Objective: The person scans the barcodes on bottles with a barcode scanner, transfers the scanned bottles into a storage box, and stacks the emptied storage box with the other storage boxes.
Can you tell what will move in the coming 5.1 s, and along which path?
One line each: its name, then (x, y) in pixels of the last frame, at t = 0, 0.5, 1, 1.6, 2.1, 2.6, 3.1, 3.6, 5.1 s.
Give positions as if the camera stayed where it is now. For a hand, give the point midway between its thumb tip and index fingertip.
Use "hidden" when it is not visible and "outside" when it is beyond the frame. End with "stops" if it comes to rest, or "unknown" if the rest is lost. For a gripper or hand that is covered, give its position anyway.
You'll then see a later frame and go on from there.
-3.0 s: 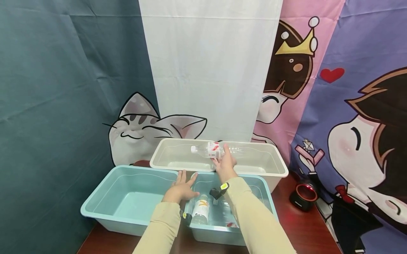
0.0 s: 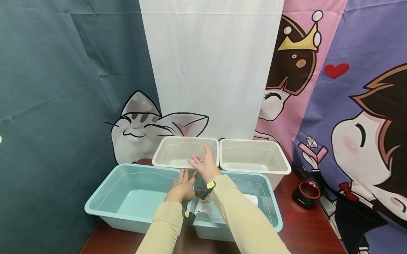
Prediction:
right hand: (206, 149) (215, 146) (223, 145) (223, 148) (218, 163) (219, 187) (220, 204) (222, 218) (227, 225)

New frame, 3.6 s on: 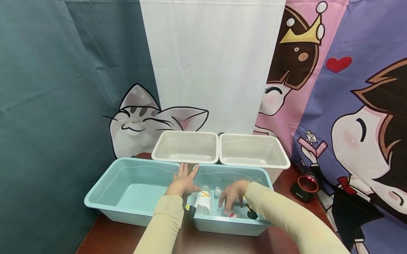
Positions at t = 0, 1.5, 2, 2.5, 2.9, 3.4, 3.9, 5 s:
clear water bottle with red and white label: (233, 215) (235, 214) (234, 212) (236, 211) (236, 208) (238, 205) (240, 202) (233, 189)
right hand: (222, 212) (227, 219) (230, 214) (233, 211) (235, 209) (237, 206) (237, 203) (232, 188)

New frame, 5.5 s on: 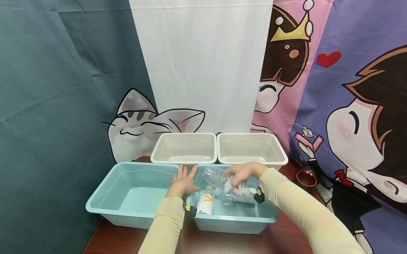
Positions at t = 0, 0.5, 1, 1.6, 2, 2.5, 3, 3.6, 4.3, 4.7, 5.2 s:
clear water bottle with red and white label: (227, 183) (228, 182) (228, 180) (228, 174) (227, 168) (228, 164) (230, 162) (233, 157) (235, 157) stops
right hand: (228, 185) (228, 183) (228, 179) (228, 171) (229, 164) (230, 160) (232, 157) (236, 150) stops

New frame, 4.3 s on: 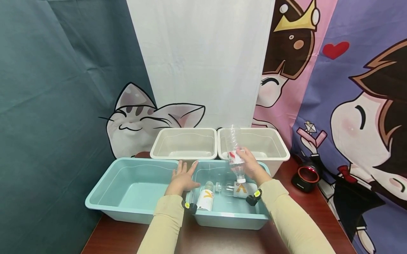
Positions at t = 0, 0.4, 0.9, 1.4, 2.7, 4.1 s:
clear water bottle with red and white label: (235, 153) (237, 152) (238, 152) (240, 152) (243, 152) (253, 147)
right hand: (236, 149) (237, 148) (238, 147) (239, 149) (243, 145) (254, 139)

